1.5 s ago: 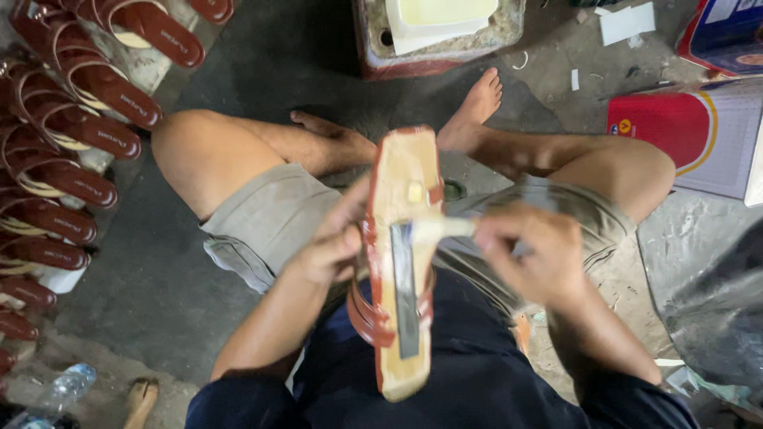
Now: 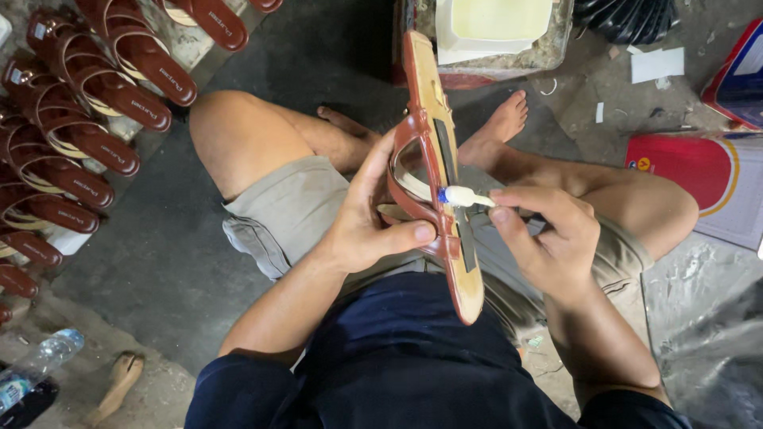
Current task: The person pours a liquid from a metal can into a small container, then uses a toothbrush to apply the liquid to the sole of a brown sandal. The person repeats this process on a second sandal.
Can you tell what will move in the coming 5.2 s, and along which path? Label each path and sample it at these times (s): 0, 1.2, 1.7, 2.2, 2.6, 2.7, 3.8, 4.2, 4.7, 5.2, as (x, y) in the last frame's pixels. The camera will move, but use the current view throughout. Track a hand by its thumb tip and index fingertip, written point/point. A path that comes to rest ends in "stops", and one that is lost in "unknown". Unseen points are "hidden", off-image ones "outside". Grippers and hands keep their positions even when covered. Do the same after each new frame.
brown strappy sandal: (440, 179) (419, 161) (419, 162) (478, 157) (444, 150) (434, 152) (436, 142) (438, 144) (442, 153) (478, 200)
white and blue toothbrush: (489, 201) (510, 244) (509, 259) (581, 231) (554, 125) (539, 69) (482, 215) (490, 219) (499, 229) (536, 147)
left hand: (432, 232)/(411, 125) (430, 223)/(384, 120) (417, 204)/(377, 108) (422, 172)/(396, 99) (454, 178)/(437, 112) (444, 182)/(416, 116) (439, 197)/(432, 196) (441, 197)/(442, 193) (447, 186)/(438, 164) (461, 213)/(473, 141)
right hand: (497, 210)/(502, 198) (525, 246)/(529, 237) (518, 255)/(530, 247) (523, 196)/(544, 192) (530, 150)/(549, 134) (547, 88)/(553, 70) (491, 220)/(488, 203) (497, 226)/(499, 213) (500, 233)/(508, 223) (538, 168)/(551, 152)

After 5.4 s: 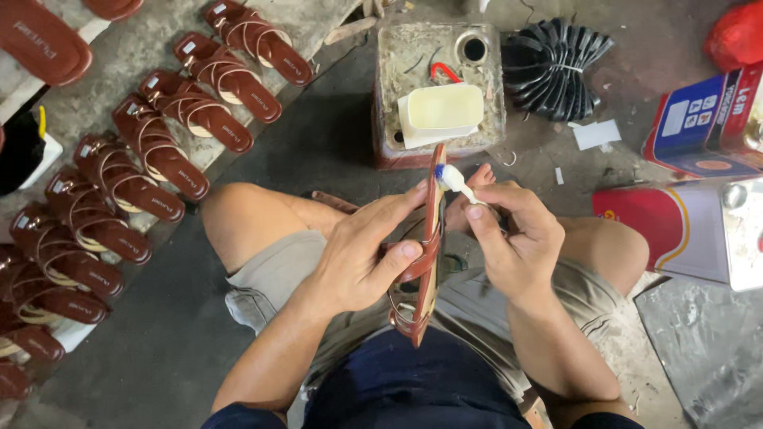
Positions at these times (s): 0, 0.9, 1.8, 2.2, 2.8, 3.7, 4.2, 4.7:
brown strappy sandal: (427, 244) (422, 259) (434, 262) (435, 267) (432, 253) (406, 264) (395, 248) (399, 221)
white and blue toothbrush: (470, 195) (483, 231) (477, 253) (474, 242) (481, 258) (488, 126) (487, 124) (459, 242)
left hand: (415, 246)/(419, 185) (406, 232)/(415, 172) (416, 260)/(412, 185) (418, 261)/(410, 185) (418, 256)/(396, 181) (384, 230)/(413, 197) (372, 213)/(389, 188) (381, 207)/(381, 169)
right hand: (473, 208)/(479, 194) (490, 231)/(496, 220) (483, 245)/(489, 238) (479, 238)/(487, 230) (489, 251)/(499, 244) (505, 138)/(501, 129) (499, 130)/(498, 127) (468, 245)/(466, 235)

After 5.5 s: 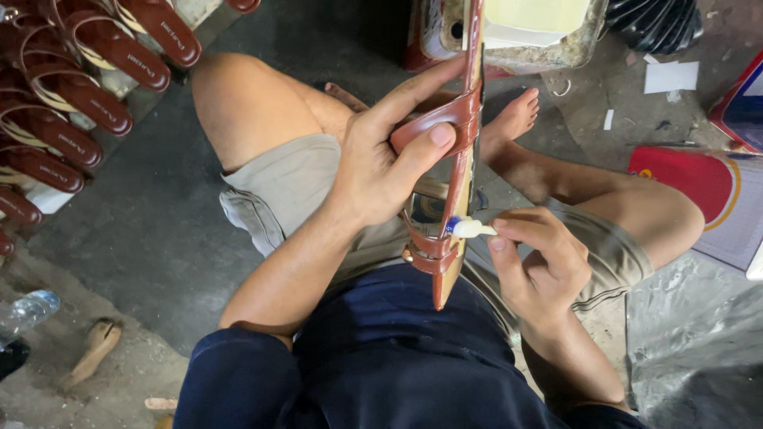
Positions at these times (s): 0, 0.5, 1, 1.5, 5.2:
white and blue toothbrush: (491, 231) (491, 244) (498, 228) (566, 88) hidden
left hand: (449, 130)/(450, 72) (447, 114)/(449, 62) (444, 119)/(451, 73) (412, 115)/(453, 85) (359, 100)/(341, 78)
right hand: (494, 230)/(504, 224) (495, 236)/(508, 232) (508, 230)/(519, 225) (533, 133)/(519, 132) unknown

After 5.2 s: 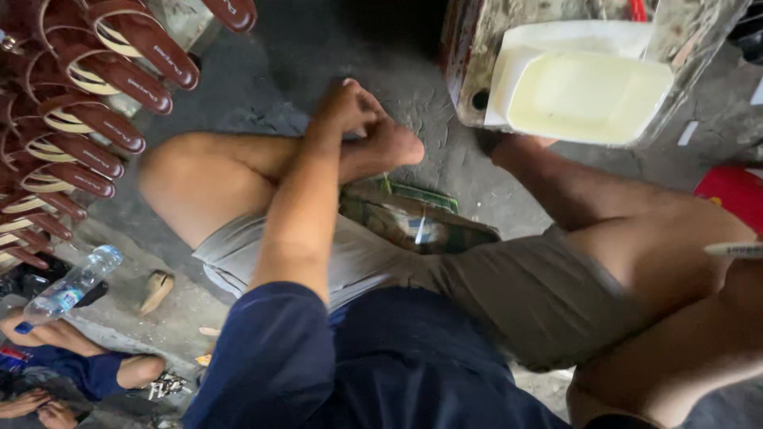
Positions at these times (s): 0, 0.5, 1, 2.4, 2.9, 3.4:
white and blue toothbrush: hidden (742, 250) (740, 267) hidden hidden (747, 252)
left hand: (376, 108)/(357, 77) (380, 128)/(365, 85) (365, 96)/(329, 51) (383, 129)/(368, 127) (359, 103)/(311, 95) (425, 247)/(424, 211)

